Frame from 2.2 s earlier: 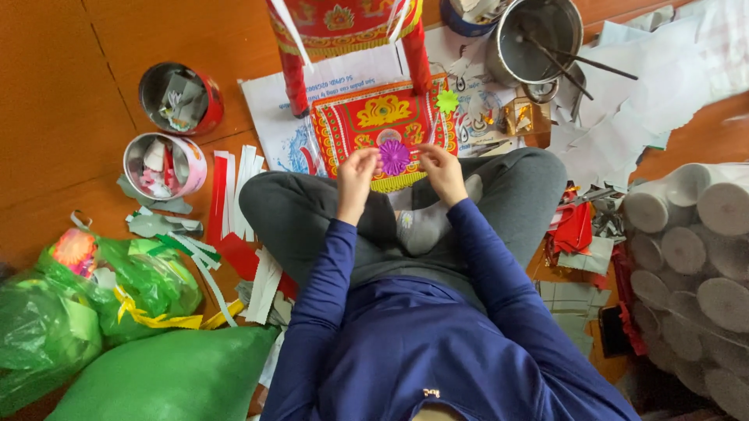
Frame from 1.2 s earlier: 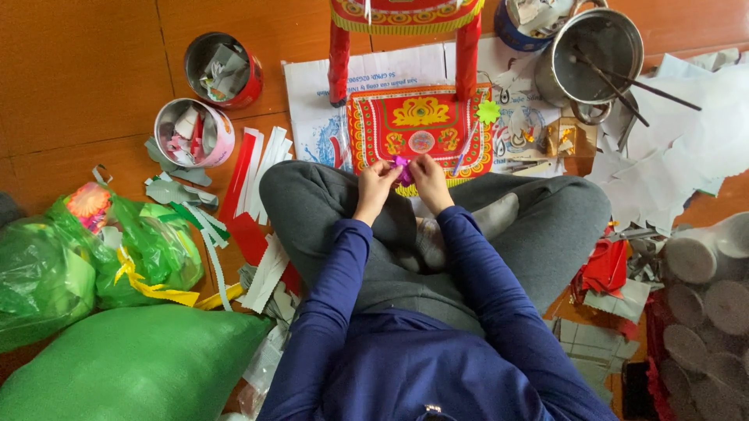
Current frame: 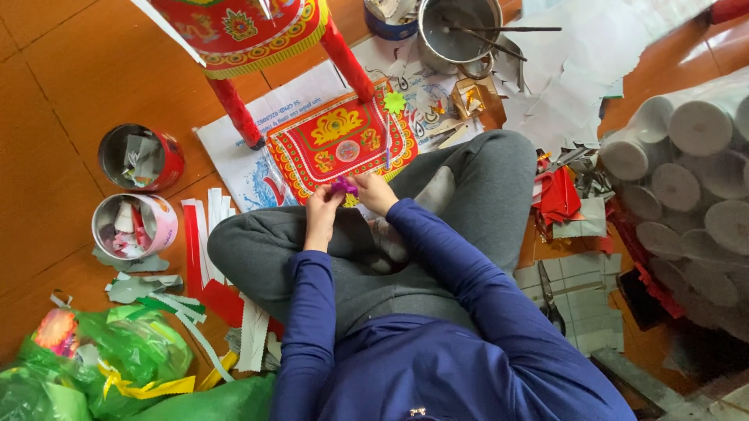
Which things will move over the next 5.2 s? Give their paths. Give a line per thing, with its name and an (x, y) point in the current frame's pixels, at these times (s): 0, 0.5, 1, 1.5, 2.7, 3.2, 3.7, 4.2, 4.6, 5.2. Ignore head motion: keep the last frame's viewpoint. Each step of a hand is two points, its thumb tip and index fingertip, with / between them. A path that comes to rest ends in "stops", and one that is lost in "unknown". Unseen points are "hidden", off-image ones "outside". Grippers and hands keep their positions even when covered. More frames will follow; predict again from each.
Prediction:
purple paper flower: (341, 187) (332, 182) (342, 188) (347, 188) (328, 178) (326, 168) stops
purple paper flower: (348, 186) (379, 156) (427, 133) (510, 119) (506, 114) stops
dark glue stick: (491, 43) (491, 43) (491, 43) (491, 43) (452, 83) (371, 185) (366, 191) (374, 182) (368, 182) (460, 68)
left hand: (346, 187)/(342, 187) (335, 185)/(323, 183) (344, 185)/(332, 175) (347, 184)/(338, 178) (330, 174)/(319, 167) (319, 174)/(319, 169) stops
right hand: (351, 178)/(349, 189) (375, 153)/(383, 143) (422, 132)/(425, 107) (524, 107)/(525, 102) (465, 108)/(455, 92) (403, 202)/(390, 191) (398, 207)/(385, 196) (404, 199)/(391, 186) (404, 198)/(391, 186) (465, 103)/(457, 94)

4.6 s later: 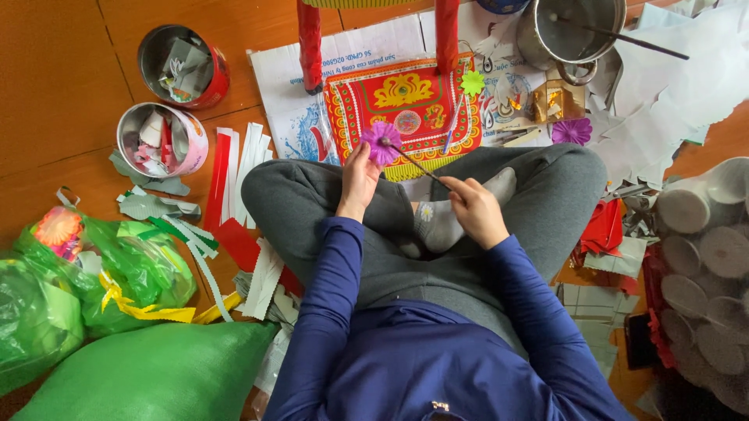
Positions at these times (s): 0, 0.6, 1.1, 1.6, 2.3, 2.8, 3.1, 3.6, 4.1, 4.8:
purple paper flower: (382, 143) (380, 142) (387, 148) (400, 148) (411, 163) (406, 164) (389, 149) (265, 87) (300, 109) (417, 154)
small lime-green paper flower: (472, 82) (472, 82) (472, 86) (475, 98) (421, 142) (423, 156) (440, 138) (446, 138) (442, 135) (417, 172)
small lime-green paper flower: hidden hidden hidden hidden hidden (420, 145) (393, 132) (241, 71) (240, 94) (240, 94)
dark glue stick: (419, 166) (558, 73) (593, 56) stops
left hand: (367, 142)/(372, 134) (368, 141)/(373, 135) (373, 144)/(378, 139) (389, 144)/(391, 143) (413, 153)/(417, 154) (410, 152)/(413, 152) (382, 142)/(386, 140) (260, 83)/(259, 74) (295, 101)/(303, 102) (405, 156)/(412, 157)
right hand: (453, 194)/(444, 178) (550, 112)/(544, 100) (476, 89)/(482, 75) (469, 105)/(479, 95) (429, 146)/(428, 144) (430, 151)/(427, 134) (445, 145)/(446, 116) (441, 138)/(444, 127) (440, 138)/(444, 127) (418, 169)/(422, 166)

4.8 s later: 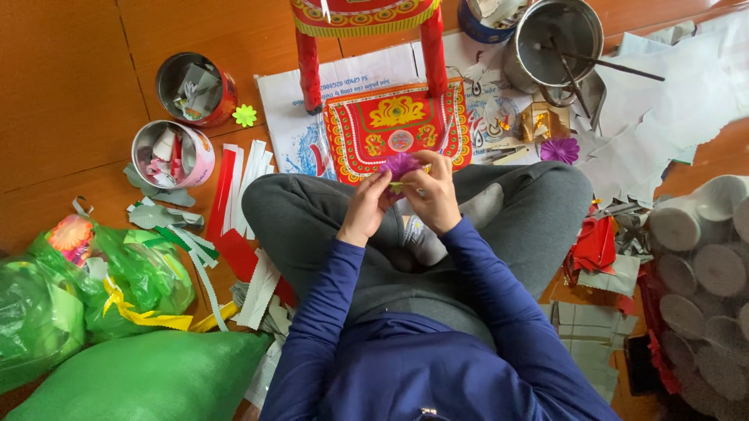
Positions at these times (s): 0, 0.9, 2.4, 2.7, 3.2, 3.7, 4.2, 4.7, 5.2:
purple paper flower: (400, 167) (402, 181) (377, 152) (368, 145) (372, 146) (378, 148) (432, 114) (431, 130) (400, 36)
small lime-green paper flower: (399, 184) (404, 183) hidden hidden hidden hidden hidden hidden (415, 60)
dark glue stick: (571, 78) (571, 78) (479, 101) (407, 172) (408, 178) (433, 158) (571, 65) (647, 155) hidden
left hand: (390, 170)/(397, 171) (405, 190)/(402, 171) (370, 155)/(370, 152) (362, 153)/(362, 152) (359, 153)/(367, 147) (365, 153)/(374, 147) (407, 111)/(422, 106) (427, 170)/(400, 63) (368, 80)/(340, 70)
right hand: (401, 182)/(404, 178) (402, 187)/(408, 172) (500, 135)/(489, 122) (443, 200)/(430, 183) (439, 202)/(427, 185) (459, 188)/(448, 170) (547, 104)/(565, 54) (425, 130)/(428, 111) (441, 35)/(472, 22)

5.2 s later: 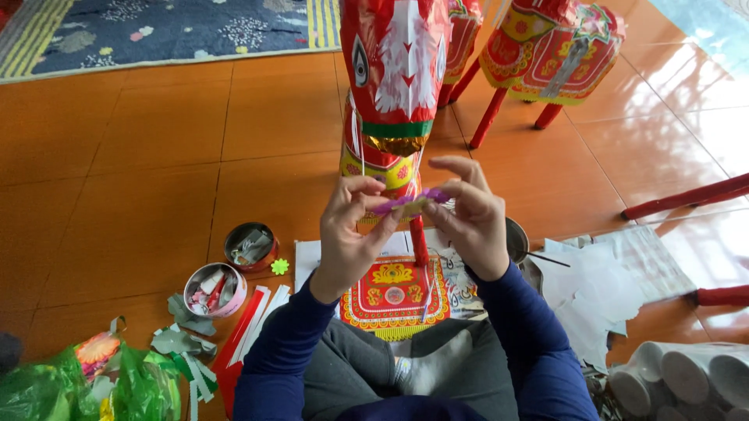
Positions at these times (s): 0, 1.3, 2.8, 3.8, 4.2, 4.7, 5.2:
purple paper flower: (411, 201) (383, 7) (390, 8) (388, 7) stops
small lime-green paper flower: (414, 207) hidden (390, 3) (388, 1) outside outside (375, 25)
left hand: (401, 211)/(393, 208) outside outside (360, 9)/outside (354, 5)/outside (350, 0)/outside (291, 142)/(279, 133)
right hand: (421, 202)/(429, 200) outside (367, 71)/(375, 16) (385, 78)/(372, 36) (438, 50)/(424, 26) (440, 38)/outside (435, 168)/(431, 163)

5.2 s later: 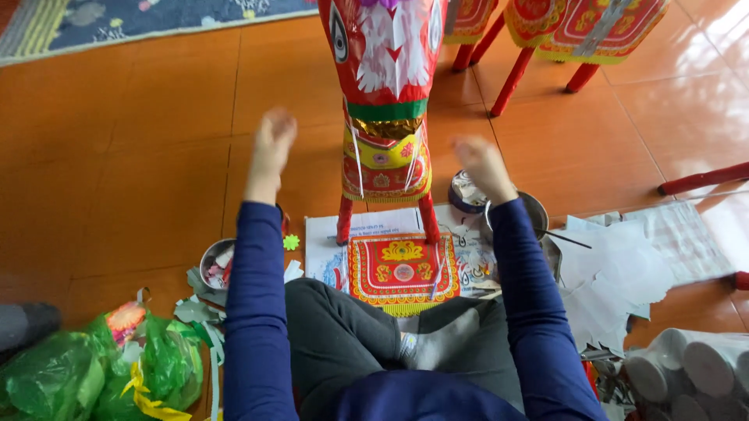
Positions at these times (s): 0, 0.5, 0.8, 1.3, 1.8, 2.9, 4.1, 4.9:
purple paper flower: (386, 2) outside (349, 4) (241, 10) (228, 10) (283, 18) (306, 20) hidden
small lime-green paper flower: outside outside outside (240, 6) (227, 7) (284, 13) (305, 15) hidden
decorated red paper horse: (386, 126) (397, 128) (389, 132) (361, 124) (351, 123) (361, 136) (369, 135) (378, 126)
left hand: (297, 123)/(285, 112) (359, 223)/(346, 210) (363, 220)/(348, 211) (347, 214)/(336, 207) (341, 216)/(332, 211) (347, 217)/(337, 223) (347, 215)/(337, 220) (352, 207)/(344, 204)
right hand: (455, 148)/(451, 143) (428, 225)/(433, 206) (428, 222)/(430, 212) (435, 169)/(430, 161) (406, 82)/(395, 52) (417, 69)/(407, 53) (411, 69)/(416, 48) (413, 218)/(420, 209)

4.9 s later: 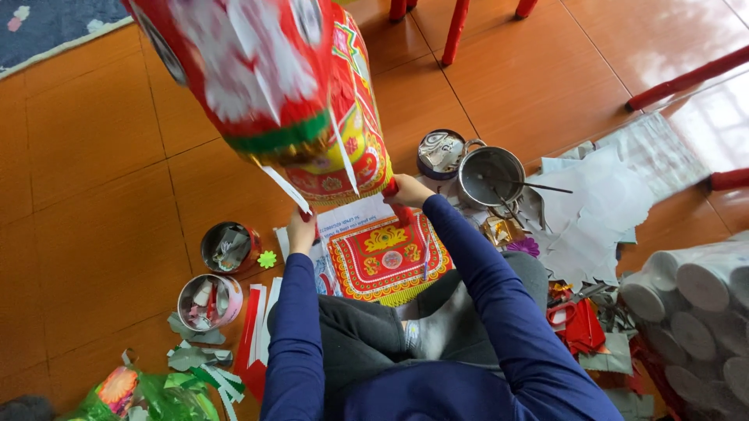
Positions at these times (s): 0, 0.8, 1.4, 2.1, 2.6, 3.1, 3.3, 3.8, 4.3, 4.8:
decorated red paper horse: (310, 123) outside (582, 19) outside stops
plain red paper horse: (693, 78) (693, 78) (693, 78) (693, 78) (693, 78) outside outside outside (583, 240) (372, 88)
left hand: (314, 206)/(304, 205) (395, 238)/(380, 223) (401, 235)/(386, 219) (403, 233)/(387, 218) (407, 237)/(391, 222) (408, 239)/(394, 223) (408, 238)/(392, 222) (402, 243)/(384, 229) (363, 239)/(370, 236) (301, 287)/(290, 275)
right hand: (380, 204)/(385, 190) (530, 64)/(539, 57) (536, 70)/(547, 67) (592, 94)/(604, 84) outside outside outside unknown

